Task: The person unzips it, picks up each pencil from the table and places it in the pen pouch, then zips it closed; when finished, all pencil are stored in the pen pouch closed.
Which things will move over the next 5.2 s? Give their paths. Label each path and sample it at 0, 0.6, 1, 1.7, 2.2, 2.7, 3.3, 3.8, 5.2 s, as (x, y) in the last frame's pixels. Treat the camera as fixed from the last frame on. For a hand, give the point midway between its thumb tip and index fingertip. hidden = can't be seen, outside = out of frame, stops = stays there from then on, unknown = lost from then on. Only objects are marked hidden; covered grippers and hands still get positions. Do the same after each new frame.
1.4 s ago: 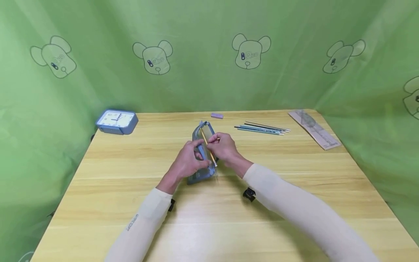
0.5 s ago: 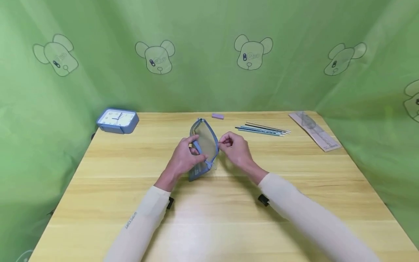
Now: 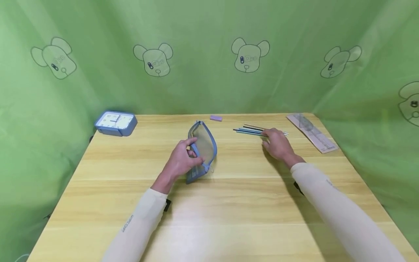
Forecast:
light blue pencil: (257, 134) (254, 140) (252, 150) (247, 154) (240, 152) (214, 153) (207, 151) hidden hidden
right hand: (271, 138) (266, 141) (260, 150) (258, 157) (249, 152) (223, 152) (216, 149) (214, 145) (272, 136)

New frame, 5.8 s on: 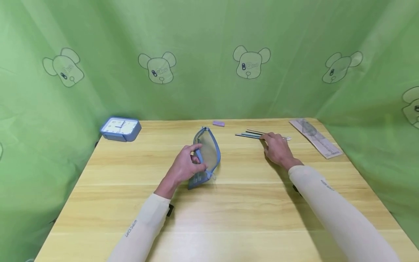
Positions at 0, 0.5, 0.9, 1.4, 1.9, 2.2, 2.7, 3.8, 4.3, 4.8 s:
dark blue pencil: (259, 138) (253, 149) (246, 160) (242, 160) (226, 156) (217, 153) (207, 154) hidden hidden hidden
light blue pencil: (263, 137) (263, 137) (263, 137) (263, 137) (263, 137) (263, 137) (263, 137) (263, 137) (264, 136) (259, 145)
right hand: (272, 142) (263, 151) (257, 162) (253, 162) (238, 159) (228, 156) (216, 154) (273, 142) (277, 139) (270, 146)

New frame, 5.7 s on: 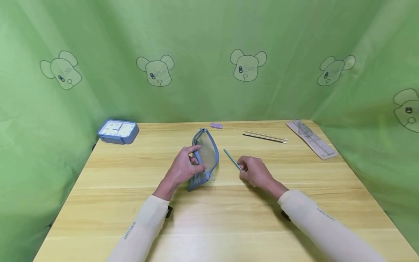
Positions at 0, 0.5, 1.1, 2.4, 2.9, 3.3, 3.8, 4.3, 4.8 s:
light blue pencil: (240, 169) (228, 156) (214, 157) hidden hidden hidden hidden hidden hidden
black pencil: (264, 138) (264, 138) (264, 138) (264, 138) (264, 139) (264, 141) (265, 141) (261, 153) (250, 164)
right hand: (250, 168) (239, 157) (224, 156) (272, 145) (276, 143) (276, 143) (276, 144) (267, 152) (259, 161)

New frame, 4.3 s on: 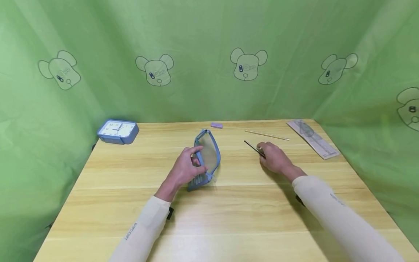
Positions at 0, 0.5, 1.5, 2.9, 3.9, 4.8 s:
black pencil: (261, 154) (251, 165) (236, 158) hidden hidden hidden
yellow pencil: (267, 135) (267, 135) (267, 135) (267, 135) (267, 135) (257, 152)
right hand: (268, 152) (259, 161) (245, 155) (219, 153) (280, 137) (267, 151)

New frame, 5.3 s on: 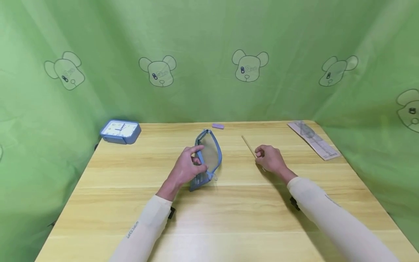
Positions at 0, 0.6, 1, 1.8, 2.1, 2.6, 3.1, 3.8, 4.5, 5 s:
blue mesh pen pouch: (207, 160) (206, 159) (206, 159) (206, 160) (203, 163) (205, 161) (207, 159) (216, 168) (220, 173) (216, 165)
yellow pencil: (254, 154) (254, 154) (244, 150) (215, 155) (210, 157) hidden hidden hidden hidden hidden
left hand: (216, 157) (215, 156) (215, 156) (218, 158) (222, 160) (219, 156) (215, 155) (216, 162) (207, 176) (200, 162)
right hand: (265, 155) (265, 158) (255, 154) (228, 159) (220, 158) (218, 156) (229, 159) (220, 179) (217, 171) (241, 163)

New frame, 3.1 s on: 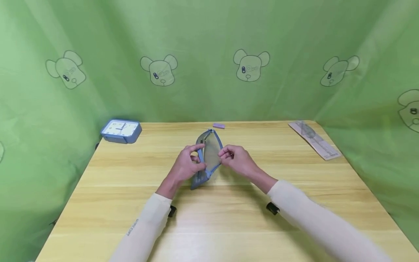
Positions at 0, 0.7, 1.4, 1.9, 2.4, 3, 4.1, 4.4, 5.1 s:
blue mesh pen pouch: (208, 159) (217, 168) (221, 173) (217, 165) (219, 163) (220, 163) stops
left hand: (216, 155) (217, 162) (208, 176) (201, 161) stops
right hand: (230, 159) (221, 179) (218, 171) (242, 163) (224, 163) (200, 165) (208, 154) (211, 155) (214, 158)

